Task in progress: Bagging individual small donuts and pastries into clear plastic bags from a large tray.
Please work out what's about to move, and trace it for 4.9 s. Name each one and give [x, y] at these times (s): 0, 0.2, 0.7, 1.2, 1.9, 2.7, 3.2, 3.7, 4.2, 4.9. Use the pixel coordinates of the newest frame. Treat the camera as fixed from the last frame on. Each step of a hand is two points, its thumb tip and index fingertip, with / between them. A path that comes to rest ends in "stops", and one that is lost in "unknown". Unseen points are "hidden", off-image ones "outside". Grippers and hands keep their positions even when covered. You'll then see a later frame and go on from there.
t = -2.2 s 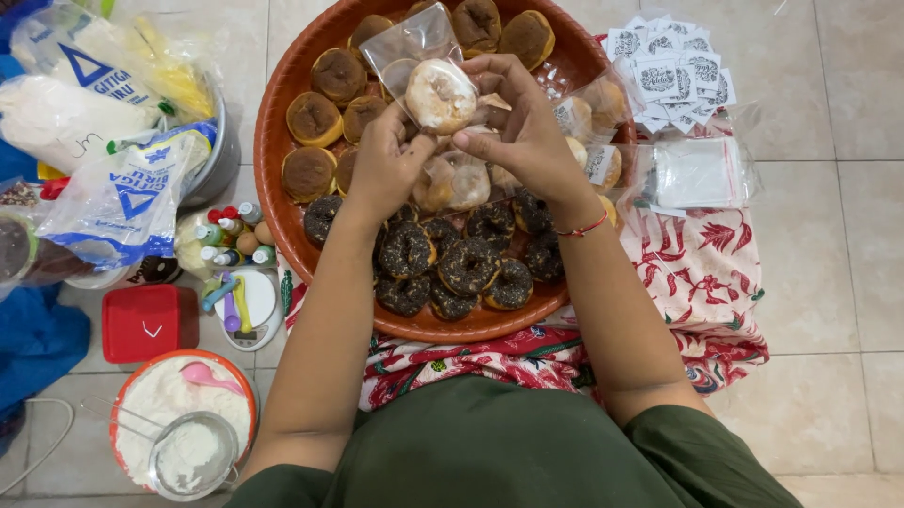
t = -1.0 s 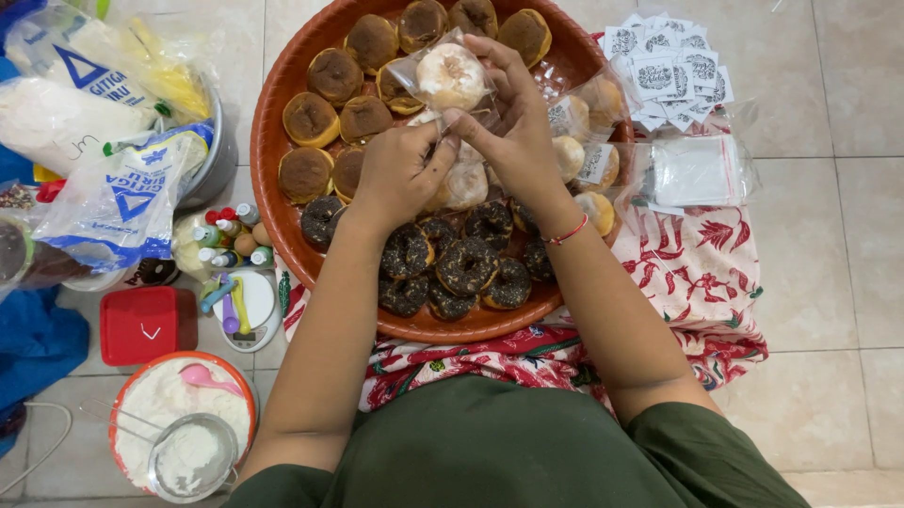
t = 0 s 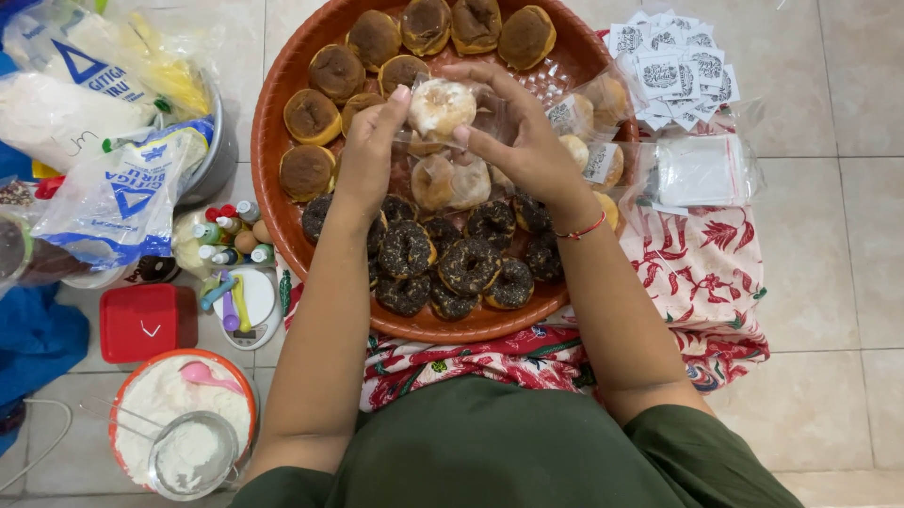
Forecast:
powdered donut in clear bag: [441, 109] [439, 107] [433, 102] [436, 110] [565, 44] [560, 84] [558, 72] [512, 76] [439, 123] [450, 136]
left hand: [402, 99]/[426, 128] [404, 98]/[432, 117] [392, 91]/[415, 114] [400, 86]/[431, 115] [394, 90]/[409, 139] [398, 94]/[408, 143] [399, 93]/[408, 142] [446, 123]/[442, 131] [475, 148]/[446, 148] [476, 153]/[448, 150]
right hand: [454, 141]/[443, 75] [462, 124]/[446, 65] [471, 148]/[443, 82] [437, 127]/[436, 92] [589, 64]/[577, 23] [611, 95]/[574, 69] [582, 59]/[574, 47] [539, 42]/[520, 27] [455, 120]/[454, 96] [456, 117]/[454, 109]

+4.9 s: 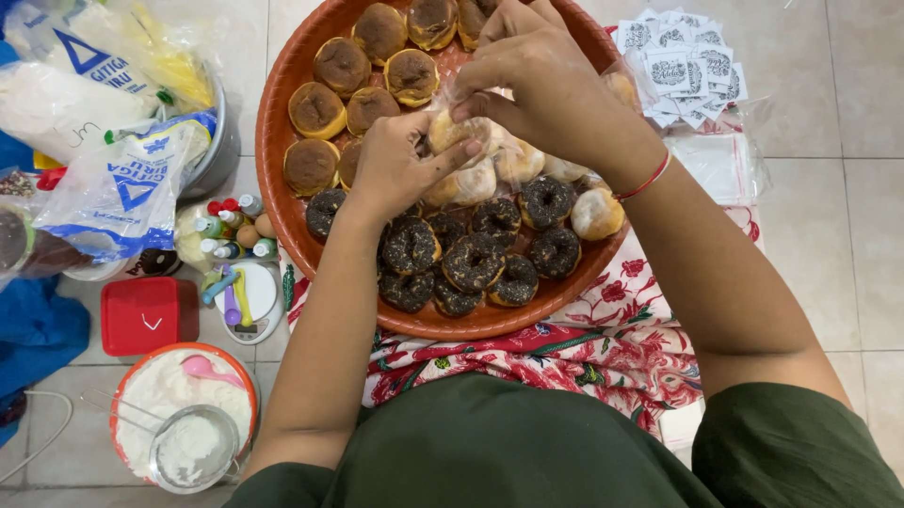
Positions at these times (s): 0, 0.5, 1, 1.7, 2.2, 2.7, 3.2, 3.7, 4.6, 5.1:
powdered donut in clear bag: [456, 133] [455, 131] [504, 109] [566, 82] stops
clear plastic bag: hidden hidden hidden hidden hidden [719, 135] [449, 111] [445, 109] [449, 112] [454, 111]
left hand: [482, 150]/[453, 148] [484, 156]/[458, 134] [446, 113]/[442, 120] [452, 121]/[440, 129] [450, 121]/[434, 127] [446, 123]/[427, 127] [451, 156]/[459, 119] [437, 118]/[441, 110] [482, 158]/[483, 149] [556, 300]/[584, 279]
right hand: [462, 114]/[460, 106] [482, 132]/[479, 111] unknown

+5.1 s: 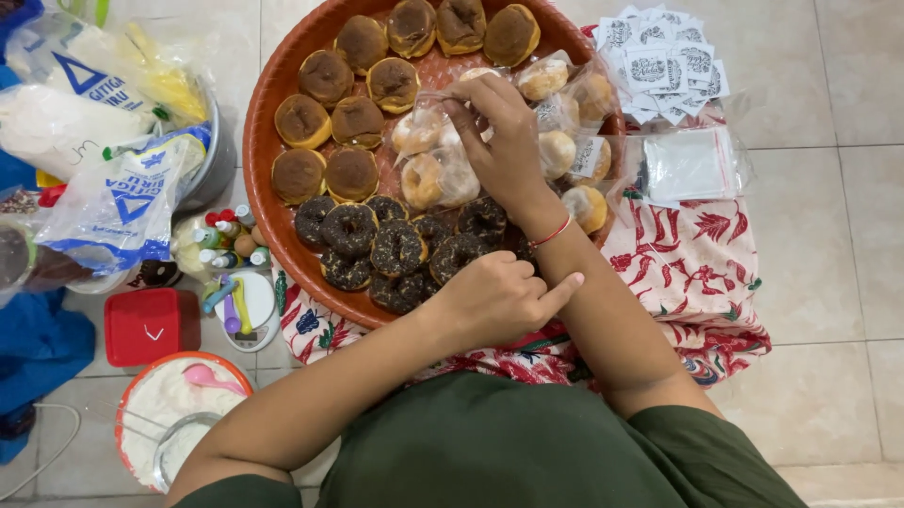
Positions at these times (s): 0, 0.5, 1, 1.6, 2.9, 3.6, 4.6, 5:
clear plastic bag: [438, 113] [437, 112] [433, 109] [451, 112] [440, 122] [435, 126] [436, 95] [437, 95]
left hand: [545, 298]/[573, 277] [523, 299]/[523, 299] [438, 112]/[419, 95] [433, 113]/[425, 120] [440, 118]/[434, 89] [430, 115]/[430, 106] [417, 98]/[413, 95] [410, 100]/[409, 97]
right hand: [445, 105]/[445, 97] [447, 101]/[446, 94] [462, 88]/[458, 88] [478, 84]/[487, 76] [446, 102]/[435, 114] [441, 114]/[435, 120] [515, 10]/[518, 4] [510, 15]/[519, 4]

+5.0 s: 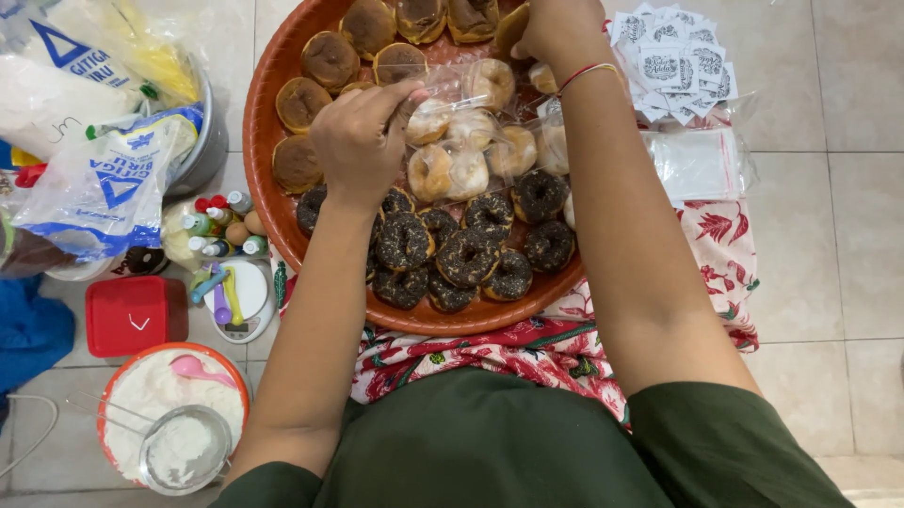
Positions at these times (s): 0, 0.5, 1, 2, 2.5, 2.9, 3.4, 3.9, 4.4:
clear plastic bag: [449, 85] [441, 80] [434, 79] [438, 76] [436, 78] [435, 79] [423, 82] stops
brown-topped yellow donut: [513, 30] [517, 34] [493, 84] [529, 62] [505, 77] [497, 85] [487, 94] [498, 95] [503, 94]
left hand: [421, 89]/[420, 86] [414, 84]/[409, 75] [406, 81]/[403, 75] [403, 78]/[392, 79] [408, 83]/[404, 79] [416, 88]/[414, 82] [410, 86]/[408, 81] [418, 92]/[419, 85] [434, 103]/[430, 91]
right hand: [524, 6]/outside [499, 53]/[526, 0] [482, 101]/[483, 55] [492, 95]/[533, 15] [484, 92]/[505, 52] [474, 100]/[492, 66] [465, 116]/[475, 68] [468, 115]/[470, 59] [485, 105]/[497, 59]

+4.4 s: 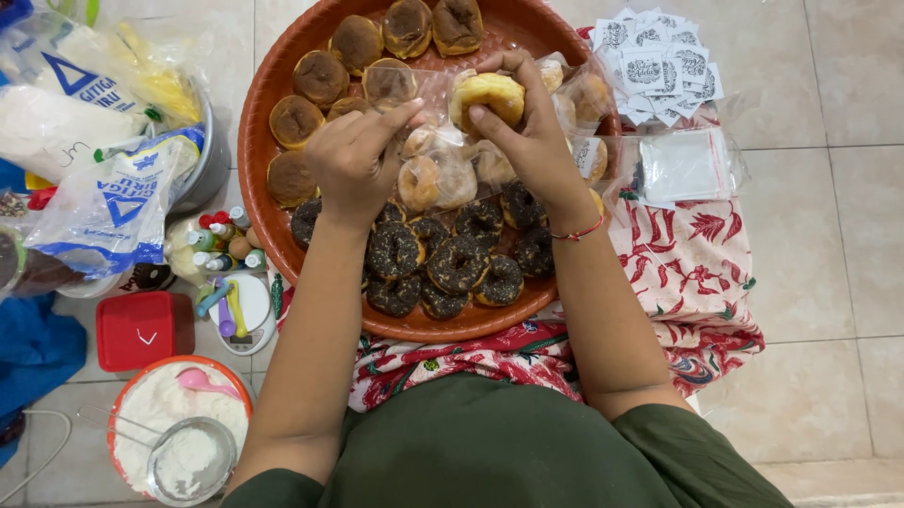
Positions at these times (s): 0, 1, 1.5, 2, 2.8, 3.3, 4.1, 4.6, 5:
clear plastic bag: [412, 96] [396, 96] [396, 93] [393, 92] [383, 92] [383, 90] [380, 91] [376, 83] [373, 76]
brown-topped yellow donut: [486, 103] [475, 102] [471, 105] [469, 105] [447, 99] [447, 101] [441, 108] stops
left hand: [421, 114]/[417, 102] [445, 124]/[417, 131] [427, 121]/[421, 124] [432, 123]/[426, 111] [423, 116]/[415, 100] [422, 115]/[416, 100] [419, 114]/[415, 101] [418, 113]/[412, 98] [414, 118]/[407, 102]
right hand: [472, 114]/[480, 69] [453, 114]/[467, 75] [448, 116]/[466, 74] [447, 117]/[472, 73] [447, 108]/[460, 70] [462, 106]/[463, 75] [458, 126]/[450, 79] [458, 119]/[442, 82] [453, 127]/[445, 80]

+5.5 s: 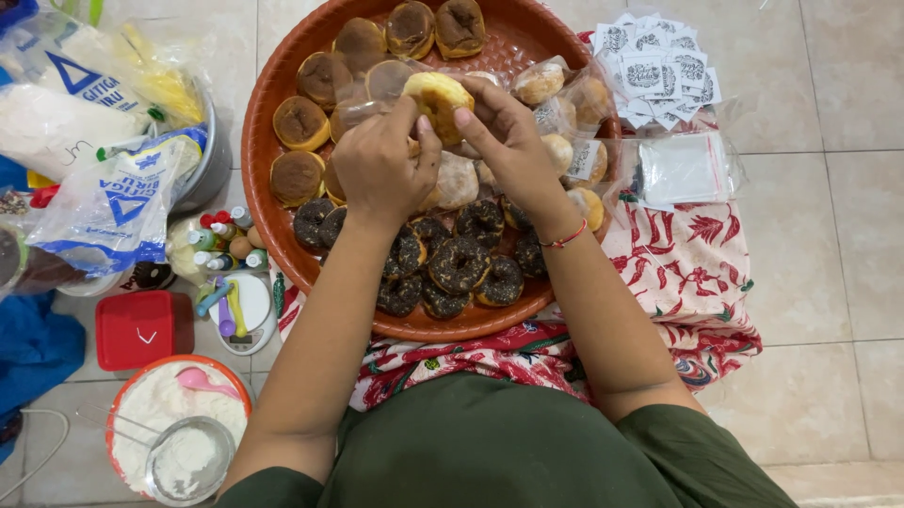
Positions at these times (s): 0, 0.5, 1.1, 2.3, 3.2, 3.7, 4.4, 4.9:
clear plastic bag: [376, 87] [380, 88] [382, 73] [371, 70] [402, 48] [401, 52] [408, 57] [405, 64]
brown-topped yellow donut: [438, 107] [433, 103] [429, 98] [424, 96] [444, 83] stops
left hand: [416, 117]/[411, 102] [420, 111]/[399, 104] [409, 108]/[409, 101] [406, 106]/[415, 105] [435, 120]/[412, 119] [438, 117]/[414, 115] [424, 118]/[416, 105] [439, 129]/[435, 118]
right hand: [458, 116]/[449, 80] [441, 130]/[439, 85] [441, 128]/[443, 79] [453, 112]/[456, 61] [453, 117]/[472, 71] [449, 120]/[466, 75] [450, 124]/[463, 79] [452, 117]/[469, 76]

